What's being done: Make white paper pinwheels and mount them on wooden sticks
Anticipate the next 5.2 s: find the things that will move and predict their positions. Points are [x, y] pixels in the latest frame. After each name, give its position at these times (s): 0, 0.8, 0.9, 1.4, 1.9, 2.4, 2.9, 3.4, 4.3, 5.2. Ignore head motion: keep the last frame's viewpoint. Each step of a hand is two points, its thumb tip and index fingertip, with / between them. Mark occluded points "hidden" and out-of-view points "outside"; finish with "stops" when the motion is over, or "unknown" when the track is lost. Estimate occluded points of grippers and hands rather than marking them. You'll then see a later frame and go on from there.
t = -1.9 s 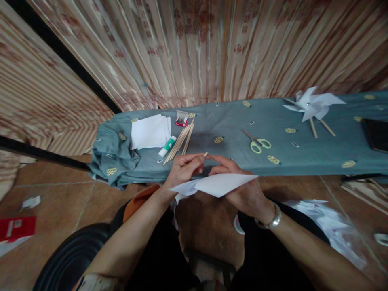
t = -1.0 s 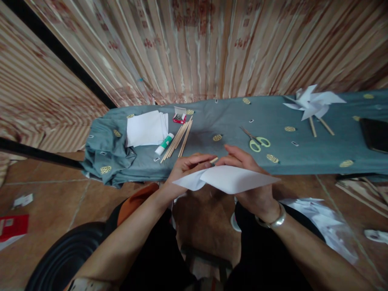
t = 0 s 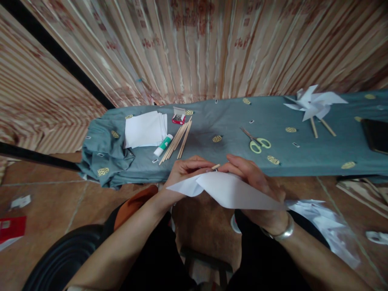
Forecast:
white paper pinwheel: [215, 187] [215, 186] [215, 186] [215, 177] [212, 173] [211, 167] [213, 158] [209, 154] stops
wooden stick: [214, 168] [214, 168] [214, 168] [214, 166] [181, 200] [189, 193] [190, 190] [191, 187] [201, 188] [202, 189]
left hand: [215, 171]/[216, 168] [215, 171]/[214, 168] [215, 172]/[215, 168] [215, 177]/[214, 169] [213, 171]/[211, 170] [217, 165]/[213, 166] [213, 163]/[211, 164] [208, 168]/[207, 168] [209, 171]/[207, 172] [210, 171]/[210, 174]
right hand: [226, 185]/[228, 158] [224, 184]/[220, 163] [224, 184]/[219, 165] [220, 175]/[224, 154] [213, 169]/[216, 151] [212, 165]/[214, 151] [217, 156]/[216, 145] [215, 154]/[211, 149] [213, 156]/[211, 152] [211, 156]/[210, 154]

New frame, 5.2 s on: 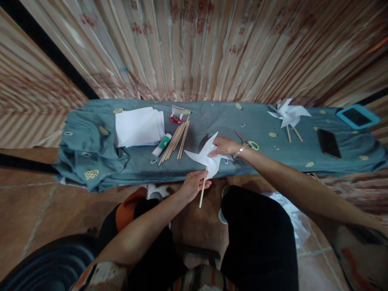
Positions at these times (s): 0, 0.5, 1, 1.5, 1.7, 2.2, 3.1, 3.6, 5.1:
right hand: [210, 157]/[208, 154] [210, 157]/[209, 155] [212, 157]/[208, 153] [212, 156]/[208, 153] [212, 156]/[209, 153] [211, 155]/[209, 153] [213, 149]/[215, 152] [209, 156]/[215, 154] [209, 156]/[219, 155]

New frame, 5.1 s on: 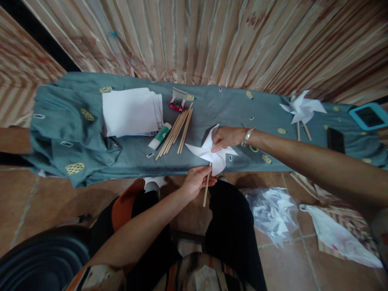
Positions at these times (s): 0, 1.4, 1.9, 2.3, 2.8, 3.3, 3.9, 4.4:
right hand: [212, 152]/[223, 151] [211, 152]/[224, 150] [195, 132]/[195, 121] [193, 135]/[193, 124] [193, 135]/[193, 124] [195, 132]/[192, 122] [197, 131]/[196, 121] [219, 147]/[216, 149]

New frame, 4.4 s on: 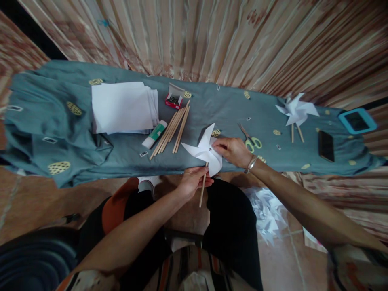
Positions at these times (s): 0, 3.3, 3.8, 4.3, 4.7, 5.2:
white paper pinwheel: [208, 150] [207, 151] [207, 151] [208, 151] [208, 151] [214, 127]
wooden stick: [203, 184] [207, 185] [208, 185] [207, 185] [205, 183] [209, 165]
left hand: [209, 168]/[209, 173] [210, 168]/[211, 176] [211, 168]/[212, 177] [210, 169]/[212, 177] [209, 166]/[211, 172] [217, 146]/[215, 156]
right hand: [216, 147]/[212, 149] [214, 153]/[217, 156] unknown

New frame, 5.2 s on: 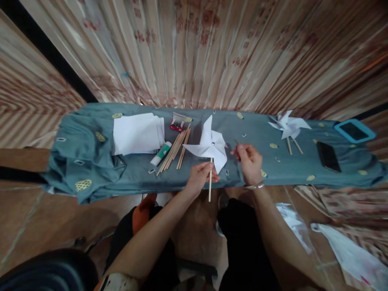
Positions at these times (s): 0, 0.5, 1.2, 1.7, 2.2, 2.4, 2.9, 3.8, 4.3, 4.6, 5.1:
white paper pinwheel: [212, 145] [228, 143] [241, 138] [234, 136] [230, 134] [226, 130] [220, 127] [223, 130] [223, 129] [218, 127] [218, 126]
wooden stick: [211, 179] [220, 175] [224, 168] [221, 166] [219, 166] [216, 163] [214, 158] [214, 163] [213, 163] [212, 160] [211, 159]
left hand: [216, 161]/[216, 170] [230, 161]/[225, 169] [232, 166]/[226, 166] [227, 164]/[221, 163] [223, 164]/[220, 162] [221, 161]/[217, 158] [218, 160]/[215, 155] [219, 164]/[216, 158] [218, 163]/[214, 156] [215, 161]/[212, 153] [214, 160]/[210, 152]
right hand: [238, 145]/[235, 151] [226, 152]/[224, 150] [244, 146]/[237, 141] [255, 142]/[254, 138] [248, 144]/[246, 140] [244, 145]/[243, 141] [231, 150]/[228, 146] [250, 142]/[255, 135] [246, 144]/[247, 140] [236, 148]/[236, 144] [224, 153]/[224, 148]

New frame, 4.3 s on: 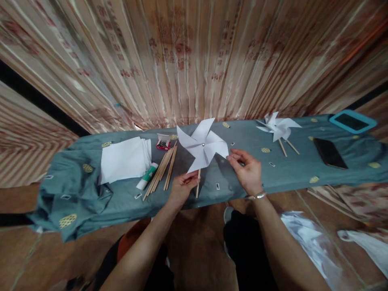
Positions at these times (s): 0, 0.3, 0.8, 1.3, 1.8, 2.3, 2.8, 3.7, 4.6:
right hand: [228, 157]/[230, 152] [217, 163]/[220, 157] [204, 170]/[207, 163] [204, 171]/[202, 174] [227, 157]/[231, 147] [225, 158]/[226, 152] [215, 164]/[215, 159] [201, 176]/[198, 174] [228, 158]/[229, 153]

